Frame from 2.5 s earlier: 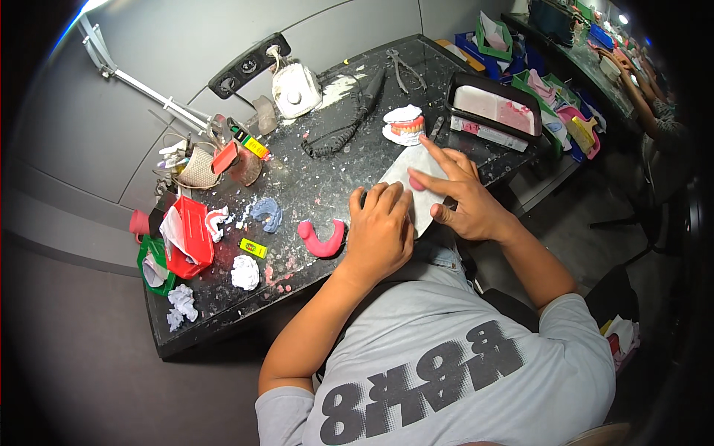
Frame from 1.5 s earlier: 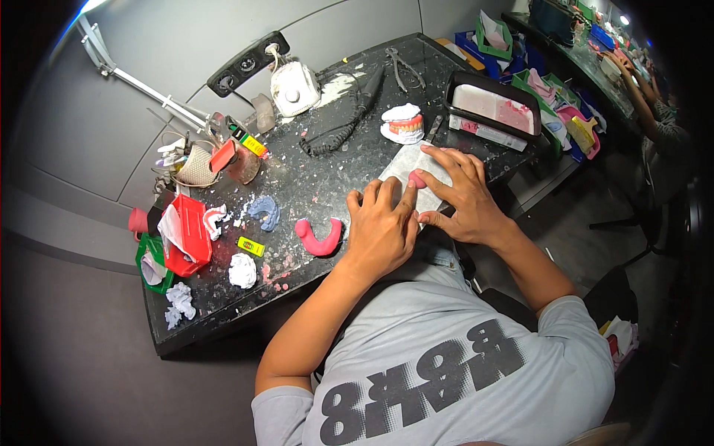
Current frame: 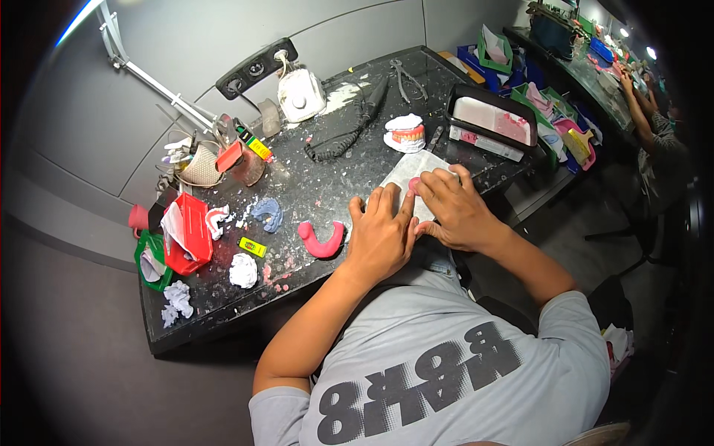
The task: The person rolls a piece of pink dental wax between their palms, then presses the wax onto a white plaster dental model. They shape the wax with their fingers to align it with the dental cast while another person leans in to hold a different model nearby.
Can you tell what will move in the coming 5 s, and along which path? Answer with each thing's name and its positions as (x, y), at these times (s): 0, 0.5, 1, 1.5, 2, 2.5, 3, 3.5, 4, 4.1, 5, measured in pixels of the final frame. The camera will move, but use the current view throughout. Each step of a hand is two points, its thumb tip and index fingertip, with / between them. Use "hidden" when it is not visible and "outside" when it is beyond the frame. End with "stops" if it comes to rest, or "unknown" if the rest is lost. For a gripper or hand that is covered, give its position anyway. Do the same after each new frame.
left hand: (413, 223)/(411, 193) (414, 221)/(412, 194) (413, 221)/(410, 195) (404, 197)/(404, 184) (404, 200)/(407, 188) (409, 202)/(409, 190) (408, 203)/(408, 191) (412, 202)/(406, 192) (414, 200)/(406, 191) (415, 198)/(407, 189) (409, 204)/(406, 194)
right hand: (413, 231)/(418, 183) (427, 213)/(420, 186) (419, 198)/(423, 177) (417, 199)/(419, 183) (418, 203)/(417, 186) (420, 209)/(418, 191) (421, 205)/(419, 191) stops

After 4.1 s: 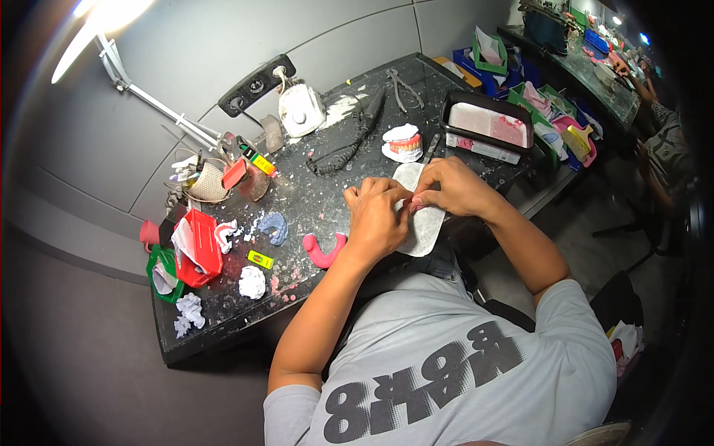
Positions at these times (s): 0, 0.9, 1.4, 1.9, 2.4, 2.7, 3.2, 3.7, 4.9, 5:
left hand: (415, 207)/(407, 199) (410, 213)/(407, 203) (412, 213)/(407, 204) (415, 215)/(409, 203) (400, 219)/(401, 203) (407, 221)/(408, 203) (413, 227)/(410, 212) (411, 231)/(411, 203) (415, 237)/(406, 207) (414, 239)/(401, 205)
right hand: (418, 206)/(419, 197) (418, 210)/(417, 198) (418, 214)/(416, 200) (418, 214)/(417, 205) (422, 220)/(412, 197) (418, 230)/(413, 199) (427, 225)/(420, 195) (420, 228)/(419, 196) (415, 235)/(414, 201) (412, 240)/(415, 200)

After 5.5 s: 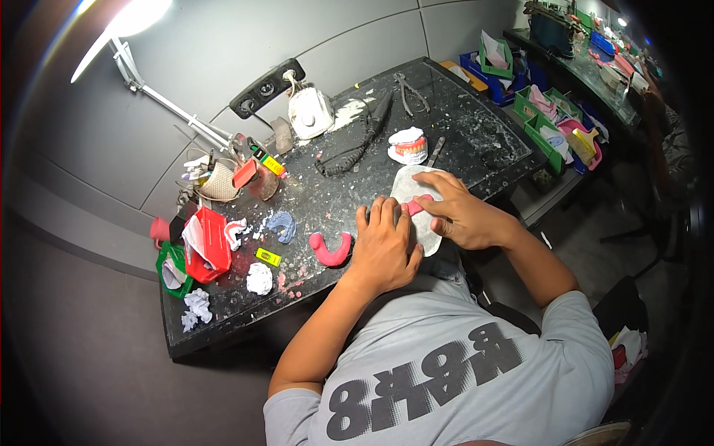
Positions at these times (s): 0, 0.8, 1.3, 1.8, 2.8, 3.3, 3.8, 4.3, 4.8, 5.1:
left hand: (418, 247)/(404, 207) (415, 216)/(410, 205) (409, 218)/(403, 206) (405, 218)/(399, 208) (414, 215)/(408, 202) stops
right hand: (422, 240)/(419, 205) (425, 214)/(418, 202) (427, 212)/(422, 201) (429, 210)/(422, 198) (423, 211)/(418, 198) stops

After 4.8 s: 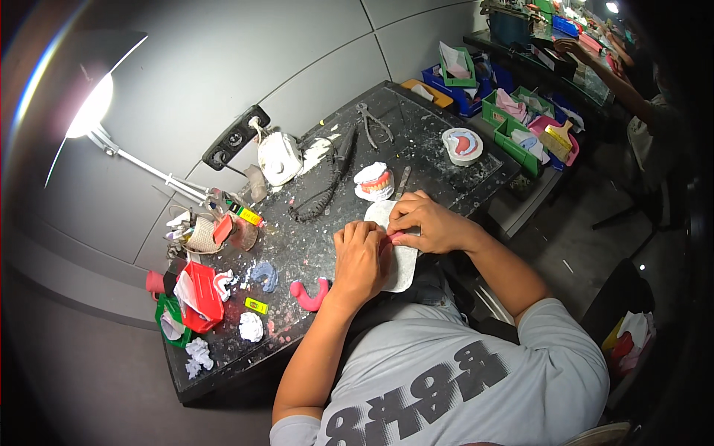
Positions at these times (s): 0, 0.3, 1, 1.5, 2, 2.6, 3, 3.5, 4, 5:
left hand: (387, 250)/(385, 234) (387, 251)/(381, 239) (392, 247)/(384, 238) (393, 248)/(387, 239) (386, 250)/(379, 242) (391, 249)/(382, 242) (391, 247)/(385, 244) (389, 248)/(382, 243) (385, 254)/(376, 248) (399, 261)/(394, 245)
right hand: (397, 246)/(392, 236) (397, 245)/(394, 237) (397, 246)/(393, 236) (400, 244)/(398, 236) (401, 243)/(401, 234) (412, 237)/(410, 227) (414, 234)/(408, 224) (416, 235)/(409, 222) (414, 239)/(410, 226) (416, 253)/(401, 235)

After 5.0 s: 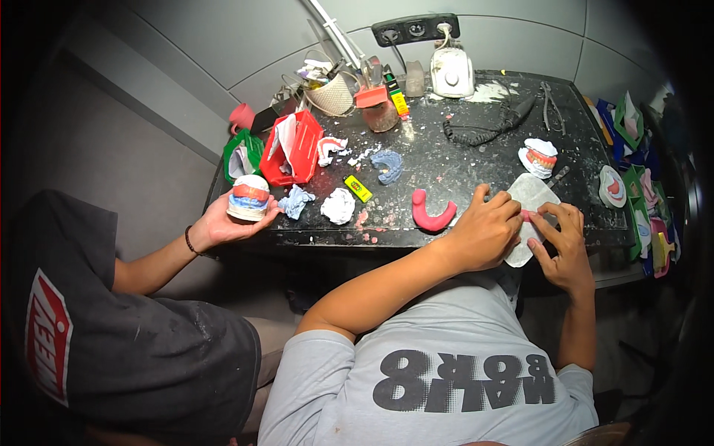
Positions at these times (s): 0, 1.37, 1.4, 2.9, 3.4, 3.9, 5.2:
right hand: (534, 242)/(533, 218) (529, 243)/(532, 220) (529, 243)/(533, 220) (515, 253)/(527, 211) (524, 249)/(528, 213) (528, 247)/(530, 212) (535, 250)/(565, 194)

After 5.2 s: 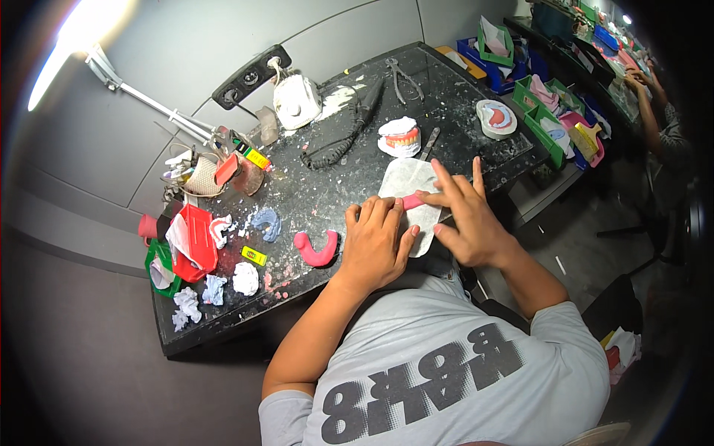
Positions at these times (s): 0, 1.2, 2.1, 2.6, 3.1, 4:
small roll of pink dental wax: (412, 201) (407, 204) (398, 205) (401, 206) (396, 207) (404, 212)
left hand: (414, 230)/(401, 204) (407, 229)/(399, 202) (396, 225)/(391, 186) (396, 222)/(384, 183) (398, 223)/(377, 180) (395, 224)/(375, 175)
right hand: (438, 227)/(442, 157) (413, 234)/(403, 177) (414, 228)/(413, 173) (390, 248)/(401, 179) (413, 217)/(424, 164) (420, 232)/(404, 160)

